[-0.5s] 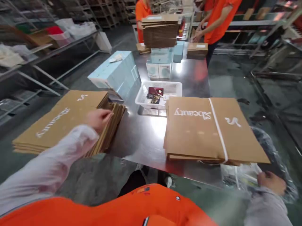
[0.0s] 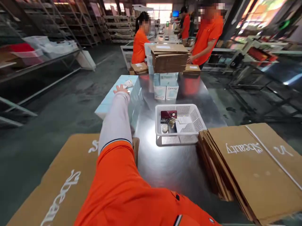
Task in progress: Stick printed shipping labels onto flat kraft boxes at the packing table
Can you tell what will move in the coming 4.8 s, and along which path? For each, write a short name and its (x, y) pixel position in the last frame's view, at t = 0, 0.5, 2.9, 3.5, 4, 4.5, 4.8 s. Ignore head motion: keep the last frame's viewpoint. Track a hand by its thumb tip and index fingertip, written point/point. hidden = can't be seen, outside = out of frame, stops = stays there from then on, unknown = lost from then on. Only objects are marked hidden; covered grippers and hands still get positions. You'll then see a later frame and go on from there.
white printed label: (127, 84) (161, 101) outside outside outside outside outside
black and white pen: hidden hidden (172, 110) (30, 211) outside outside (32, 223)
left hand: (129, 91)/(128, 95) (157, 106)/(158, 104) (92, 209)/(96, 203) outside outside outside outside

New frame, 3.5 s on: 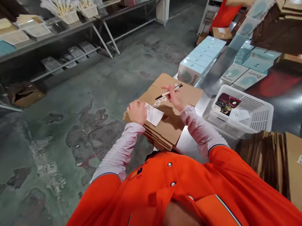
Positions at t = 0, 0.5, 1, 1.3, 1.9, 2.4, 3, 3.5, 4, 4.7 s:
black and white pen: (168, 92) (161, 92) (156, 99) (156, 101) (157, 101) (156, 101) (157, 101) (157, 99) (157, 99) (160, 97)
left hand: (145, 106)/(144, 104) (153, 118)/(155, 115) stops
right hand: (167, 83)/(160, 90) (151, 87)/(156, 98) (142, 101)/(151, 106) (143, 104)/(152, 107) (147, 104)/(154, 107) (148, 104)/(154, 107) (148, 104)/(155, 107) (149, 103)/(155, 105) (149, 103)/(155, 105) (151, 101)/(156, 103)

